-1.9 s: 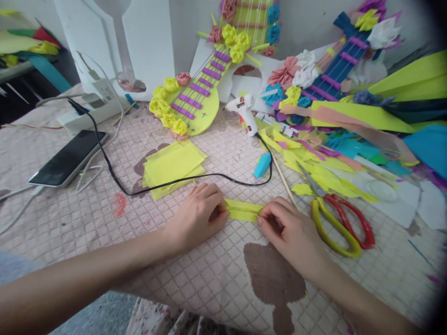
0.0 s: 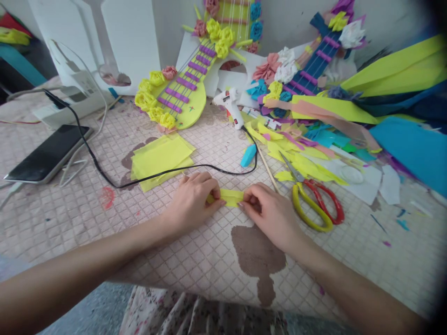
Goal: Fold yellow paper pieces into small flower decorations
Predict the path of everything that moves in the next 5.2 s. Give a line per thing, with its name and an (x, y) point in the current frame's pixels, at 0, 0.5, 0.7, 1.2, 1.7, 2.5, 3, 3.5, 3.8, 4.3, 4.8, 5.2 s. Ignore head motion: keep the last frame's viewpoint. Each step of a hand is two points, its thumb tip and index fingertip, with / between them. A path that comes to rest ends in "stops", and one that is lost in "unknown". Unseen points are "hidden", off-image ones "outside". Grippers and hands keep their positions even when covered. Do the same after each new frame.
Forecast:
folded yellow paper strip: (231, 198) (230, 198) (230, 198) (230, 195) (230, 194) (228, 194) (228, 194) (230, 193) (237, 194) (235, 196) (237, 190) (235, 195)
left hand: (220, 199)/(216, 199) (212, 197)/(220, 198) (217, 201)/(221, 198) (214, 196)/(218, 198) (212, 189)/(213, 193) (211, 188)/(210, 192) (210, 188)/(211, 190) (237, 200)/(233, 190) (238, 196)/(232, 196) (238, 197)/(231, 198) (232, 191)/(224, 191) (238, 198)/(230, 198)
right hand: (245, 203)/(247, 204) (251, 203)/(245, 198) (247, 206)/(243, 203) (249, 202)/(244, 203) (250, 196)/(251, 201) (249, 196)/(251, 199) (251, 196)/(251, 198) (250, 196)/(251, 199) (246, 203)/(251, 189) (243, 201)/(242, 204) (261, 186)/(246, 194) (246, 202)/(244, 195)

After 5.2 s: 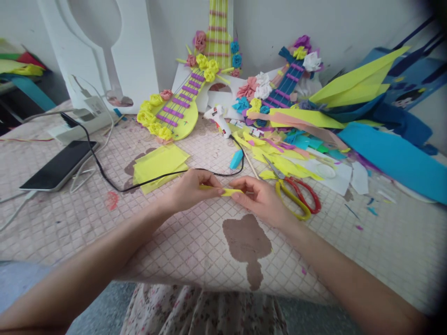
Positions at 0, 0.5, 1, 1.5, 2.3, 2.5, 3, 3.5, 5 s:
folded yellow paper strip: (223, 191) (223, 187) (223, 184) (231, 186) (268, 169) (267, 168) (269, 170) (269, 172) (274, 170)
scissors with red and yellow handles: (290, 187) (290, 187) (290, 187) (290, 187) (293, 186) (316, 180) (290, 184) (289, 186) (298, 180)
left hand: (226, 192)/(220, 193) (221, 187)/(221, 190) (214, 183)/(213, 185) (221, 183)/(218, 186) (269, 167)/(266, 171) (268, 167)/(265, 170) (268, 168)/(265, 163) (266, 169)/(266, 164) (267, 167)/(270, 164)
right hand: (232, 195)/(231, 191) (236, 190)/(237, 196) (238, 190)/(240, 194) (247, 187)/(246, 192) (289, 191)/(298, 184) (308, 182)/(321, 176) (291, 192)/(302, 182) (289, 194)/(298, 187) (298, 189)/(308, 183)

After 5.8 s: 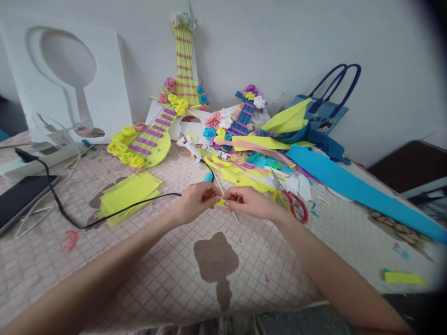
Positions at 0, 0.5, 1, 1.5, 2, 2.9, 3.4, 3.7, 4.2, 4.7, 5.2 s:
folded yellow paper strip: (219, 199) (216, 194) (214, 198) (220, 199) (220, 200) (217, 201) (214, 199) (211, 197) (209, 197) (199, 196) (201, 199)
yellow paper scrap: hidden hidden (245, 175) (230, 184) (224, 196) (219, 203) (216, 203) (213, 200) (211, 202) (230, 173) hidden
left hand: (219, 199)/(219, 199) (214, 188)/(207, 193) (216, 190)/(209, 194) (218, 194)/(214, 196) (218, 193)/(214, 194) (220, 193)/(212, 197) (214, 188)/(210, 191) (208, 184)/(203, 189) (212, 184)/(220, 189) (200, 183)/(208, 183) (204, 187)/(210, 188)
right hand: (224, 205)/(225, 206) (232, 179)/(230, 183) (254, 172)/(249, 173) (229, 185)/(230, 186) (222, 194)/(225, 195) (215, 199)/(223, 202) (214, 203)/(220, 204) (211, 208)/(218, 209) (209, 209)/(217, 211) (233, 181)/(234, 184) (236, 174)/(234, 176)

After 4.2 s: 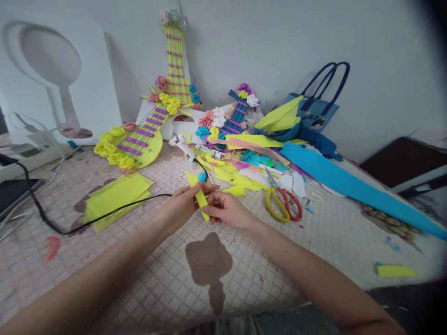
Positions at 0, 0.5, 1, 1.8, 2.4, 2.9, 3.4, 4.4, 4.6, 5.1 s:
folded yellow paper strip: (200, 196) (191, 196) (192, 199) (193, 200) (192, 198) (191, 199) (195, 199) (198, 196) (203, 192) (210, 171)
yellow paper scrap: (203, 202) (222, 171) hidden hidden hidden hidden hidden hidden hidden hidden
small narrow yellow paper scrap: hidden hidden hidden hidden (206, 160) (205, 156) (198, 196) (200, 197) (206, 193) (228, 175)
left hand: (204, 183)/(212, 188) (192, 183)/(199, 182) (196, 187)/(202, 187) (196, 188)/(202, 188) (195, 187)/(201, 188) (195, 187)/(200, 187) (200, 187)/(202, 188) (195, 183)/(206, 180) (202, 186)/(202, 183) (203, 182)/(201, 180)
right hand: (200, 209)/(209, 211) (226, 180)/(227, 183) (230, 172)/(228, 175) (218, 175)/(216, 178) (209, 158)/(208, 161) (206, 154)/(208, 156) (194, 192)/(200, 186) (196, 198)/(201, 198) (205, 197)/(210, 198) (231, 183)/(231, 183)

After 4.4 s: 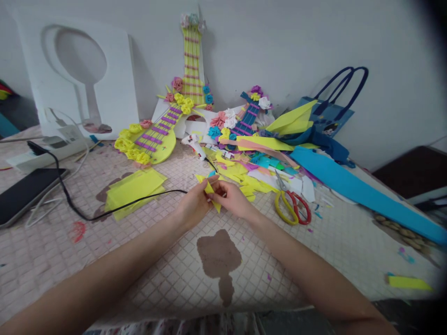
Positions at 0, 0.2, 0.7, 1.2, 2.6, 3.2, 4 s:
folded yellow paper strip: (210, 194) (215, 190) (223, 170) (214, 165) (213, 187) (221, 178) (244, 176)
small narrow yellow paper scrap: (212, 195) (218, 191) (240, 175) hidden hidden hidden hidden
left hand: (208, 180)/(218, 179) (216, 184)/(215, 181) (215, 180)/(213, 178) (211, 174)/(207, 173) (216, 185)/(215, 186) (217, 185)/(213, 185) (241, 181)/(237, 181)
right hand: (208, 195)/(212, 195) (217, 194)/(222, 196) (242, 182)/(242, 182) (229, 182)/(233, 185) (224, 189)/(214, 186) (259, 178)/(257, 180) (260, 187)/(260, 188)

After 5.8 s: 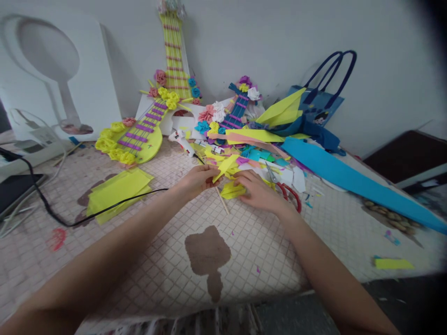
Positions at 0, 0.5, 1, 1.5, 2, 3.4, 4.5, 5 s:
folded yellow paper strip: (225, 167) (221, 166) (223, 167) (228, 170) (229, 181) (240, 186) (234, 184) hidden
scissors with red and yellow handles: (281, 193) (281, 193) (281, 193) (281, 193) (281, 193) (278, 191) (244, 193) (246, 191)
left hand: (223, 172)/(220, 172) (220, 171)/(216, 170) (220, 173)/(217, 173) (222, 180)/(224, 179) (237, 188)/(233, 183) (232, 187)/(238, 190) (233, 187)/(235, 189) (217, 189)/(219, 191)
right hand: (240, 197)/(232, 187) (237, 195)/(234, 194) (238, 187)/(232, 185) (243, 185)/(239, 187) (241, 185)/(236, 185) (274, 183)/(281, 180) (246, 199)/(251, 188) (235, 203)/(229, 190)

